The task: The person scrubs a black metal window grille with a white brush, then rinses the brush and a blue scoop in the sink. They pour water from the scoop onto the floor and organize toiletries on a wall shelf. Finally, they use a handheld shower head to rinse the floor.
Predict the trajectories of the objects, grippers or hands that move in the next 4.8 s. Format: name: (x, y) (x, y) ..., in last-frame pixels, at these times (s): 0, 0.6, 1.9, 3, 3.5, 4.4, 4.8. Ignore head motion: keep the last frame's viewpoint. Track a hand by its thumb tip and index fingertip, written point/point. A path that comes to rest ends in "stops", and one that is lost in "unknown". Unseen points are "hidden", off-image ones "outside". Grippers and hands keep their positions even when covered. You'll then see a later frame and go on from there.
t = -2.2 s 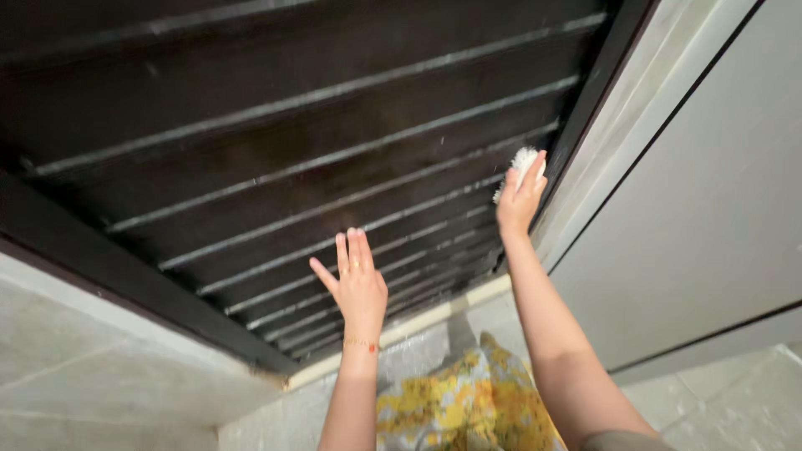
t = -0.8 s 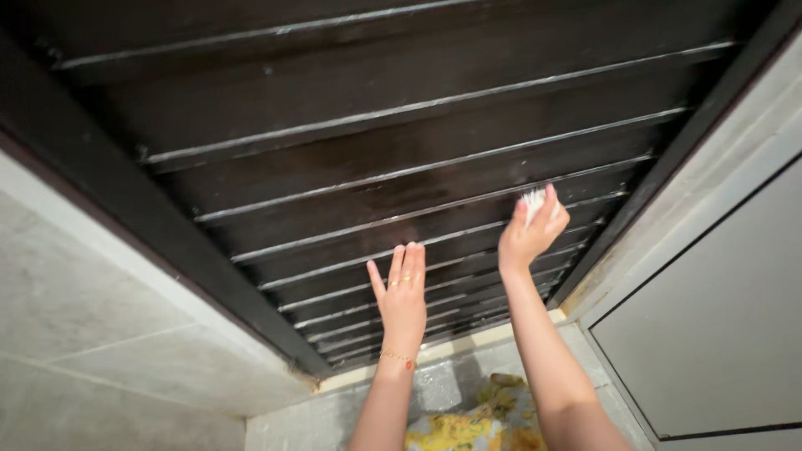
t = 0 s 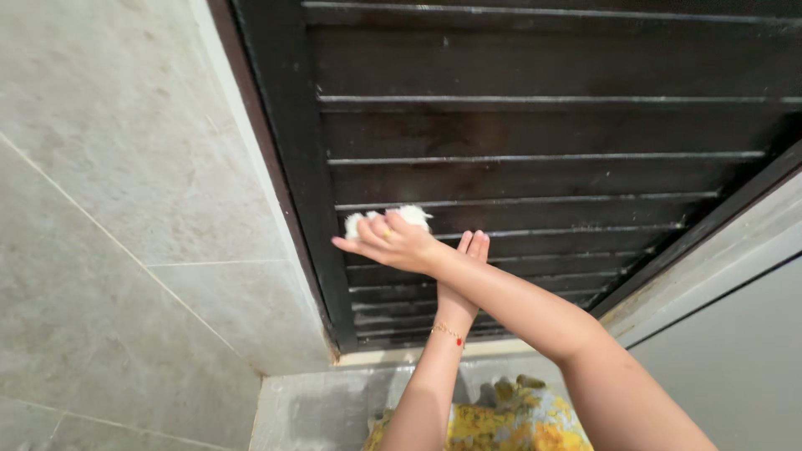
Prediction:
white scrub brush with pink bristles: (386, 223) (555, 167) (582, 192) (562, 229) (619, 214) (592, 238) (588, 254)
left hand: (483, 267)/(485, 240) (435, 271)/(447, 235) (414, 266)/(425, 227) (422, 265)/(429, 231) (421, 260)/(425, 234) (417, 253)/(413, 232) (421, 259)/(414, 240)
right hand: (368, 233)/(328, 233) (543, 156)/(545, 166) (587, 185)/(607, 179) (552, 242)/(565, 221) (612, 231)/(613, 212) (595, 259)/(583, 241) (594, 274)/(580, 254)

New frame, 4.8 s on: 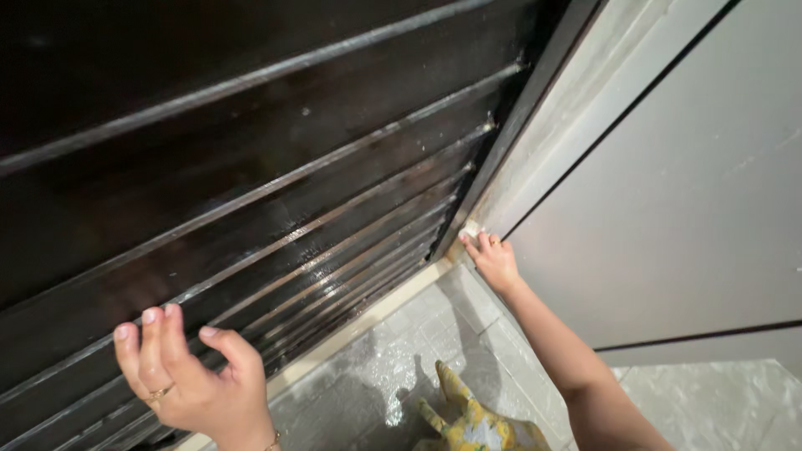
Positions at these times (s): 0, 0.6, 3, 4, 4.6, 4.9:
white scrub brush with pink bristles: (472, 232) (475, 218) outside outside outside outside
blue plastic water scoop: hidden hidden outside (696, 159) outside (764, 166)
left hand: (198, 331)/(174, 312) (202, 326)/(184, 306) (458, 391)/(449, 367) (725, 195)/(717, 192) outside (782, 198)/(758, 196)
right hand: (482, 251)/(464, 233) (478, 236)/(468, 223) outside outside outside outside

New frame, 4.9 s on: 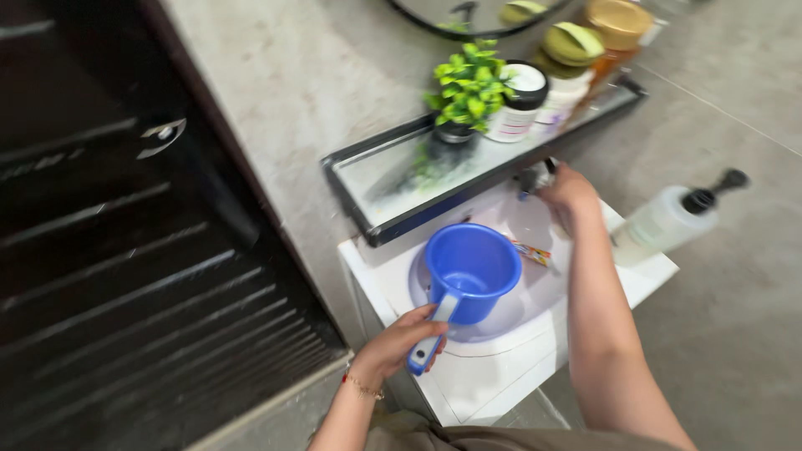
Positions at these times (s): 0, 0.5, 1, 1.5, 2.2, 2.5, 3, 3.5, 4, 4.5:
white scrub brush with pink bristles: (529, 260) (511, 224) (503, 221) (492, 214) (494, 205) (485, 202) (475, 202) (488, 217) (485, 217) (502, 223)
blue plastic water scoop: (470, 273) (473, 274) (456, 275) (447, 274) stops
left hand: (441, 321)/(449, 309) (453, 342)/(450, 321) (459, 339)/(434, 309) (492, 198)/(480, 205) (478, 187)/(497, 202) (476, 188)/(467, 210) (489, 198)/(467, 197) (494, 211)/(474, 193) (507, 225)/(491, 206) (500, 206)/(471, 182)
right hand: (537, 193)/(557, 165) (517, 196)/(508, 204) (510, 188)/(504, 189) (499, 184)/(485, 188) (504, 172)/(484, 185) (495, 181)/(476, 196) (480, 189)/(465, 199) (483, 189)/(471, 206) (479, 222)/(469, 222) (529, 182)/(521, 188)

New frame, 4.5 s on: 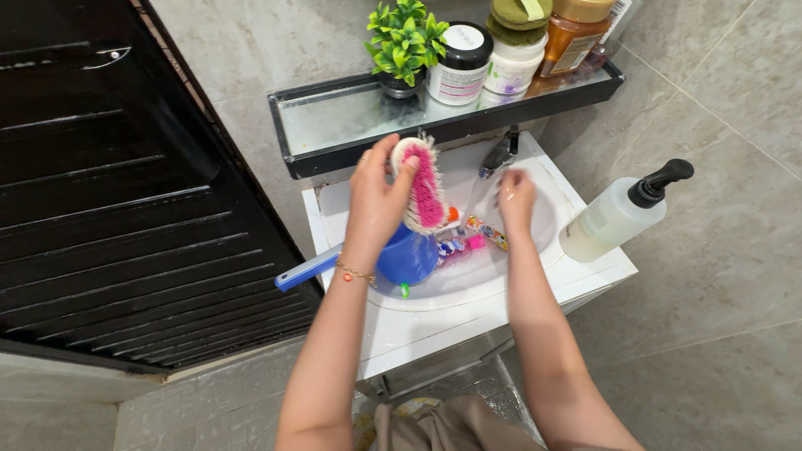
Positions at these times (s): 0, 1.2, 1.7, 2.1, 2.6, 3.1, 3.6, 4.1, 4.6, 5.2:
white scrub brush with pink bristles: (420, 184) (302, 135) (274, 127) (273, 132) (270, 126) (262, 115) (270, 107) (269, 106) (261, 101) (266, 89)
small green potted plant: (405, 48) (405, 48) (405, 48) (405, 48) (367, 54) (307, 49) stops
white jar with black lid: (460, 64) (460, 64) (460, 64) (460, 64) (460, 64) (433, 56) (373, 63) stops
white jar topped with green sponges: (516, 48) (516, 48) (516, 48) (516, 48) (516, 48) (516, 48) (516, 48) (493, 37) (471, 51) (471, 51)
amber jar with gold lid: (575, 34) (575, 34) (575, 34) (575, 34) (575, 34) (575, 34) (575, 34) (575, 34) outside (539, 39)
left hand: (416, 165)/(398, 141) (303, 103)/(298, 102) (288, 122)/(276, 104) (313, 142)/(279, 109) (332, 159)/(304, 125) (325, 154)/(288, 111) (327, 151)/(285, 105) (333, 153)/(283, 105) stops
right hand: (505, 171)/(499, 176) (327, 188)/(343, 121) (321, 181)/(285, 159) (375, 118)/(384, 103) (360, 97)/(406, 74) (436, 58)/(472, 27) (469, 47)/(511, 30) (476, 59)/(534, 31) (501, 26)/(562, 7) (490, 39)/outside

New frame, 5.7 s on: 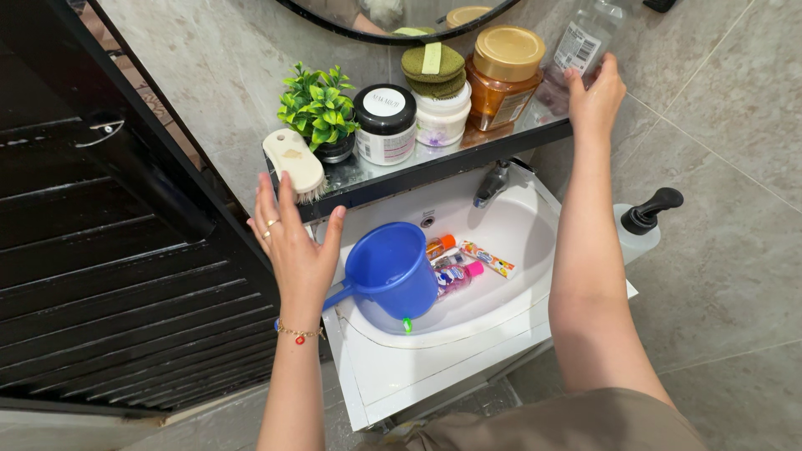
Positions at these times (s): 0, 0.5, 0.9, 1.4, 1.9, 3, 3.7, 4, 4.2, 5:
blue plastic water scoop: (390, 269) (406, 282) (417, 278) (423, 284) (411, 282) (399, 258) (422, 262) (403, 238) (385, 237) (543, 311)
clear bottle with barcode label: (581, 48) (609, 91) (609, 91) (609, 91) (609, 91) (609, 91) (609, 91) (609, 91) (609, 91) hidden
translucent bottle with black pump: (635, 232) (635, 232) (635, 232) (670, 192) (586, 65) (592, 93) stops
small pink bottle with pink cap: (454, 277) (454, 277) (454, 277) (454, 277) (454, 277) (476, 284) (546, 240) (545, 249) (518, 273) (479, 286)
metal sink faucet with lever: (494, 180) (494, 180) (494, 180) (494, 180) (494, 180) (494, 180) (494, 180) (528, 186) stops
left hand: (343, 212)/(285, 176) (379, 326)/(346, 318) (392, 321)/(366, 322) (399, 322)/(376, 319) (391, 323)/(367, 316) (375, 316)/(357, 303) (394, 307)/(375, 292) (363, 278)/(348, 262) (350, 268)/(335, 254) (470, 317)/(478, 295)
right hand: (572, 68)/(603, 48) (500, 259)/(501, 248) (562, 241)/(578, 244) (637, 190)/(734, 172) (567, 57)/(629, 23) (503, 290)/(483, 270) (555, 189)/(573, 173) (542, 195)/(550, 186) (518, 224)/(519, 228) (622, 306)/(580, 284)

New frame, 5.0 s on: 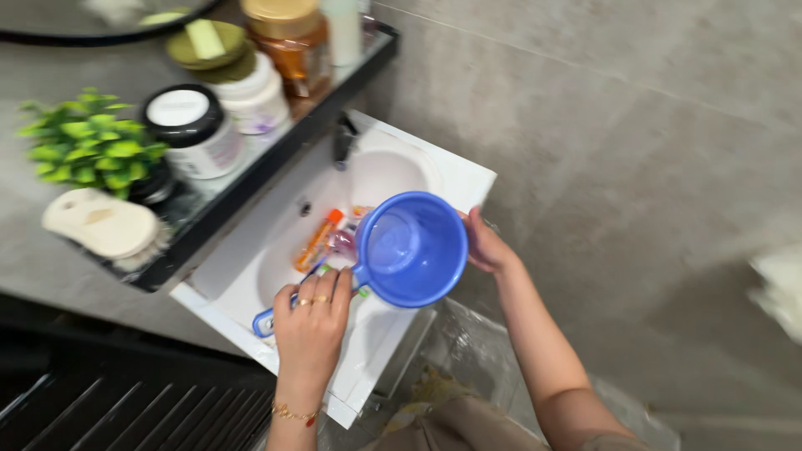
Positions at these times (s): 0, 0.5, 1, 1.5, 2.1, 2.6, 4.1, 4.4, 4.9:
blue plastic water scoop: (410, 249) (655, 313) outside outside outside outside outside outside outside
left hand: (346, 293)/(343, 269) (568, 353)/(555, 332) outside outside outside outside outside outside outside
right hand: (467, 212)/(433, 210) (700, 343)/(718, 336) outside outside outside outside outside outside outside

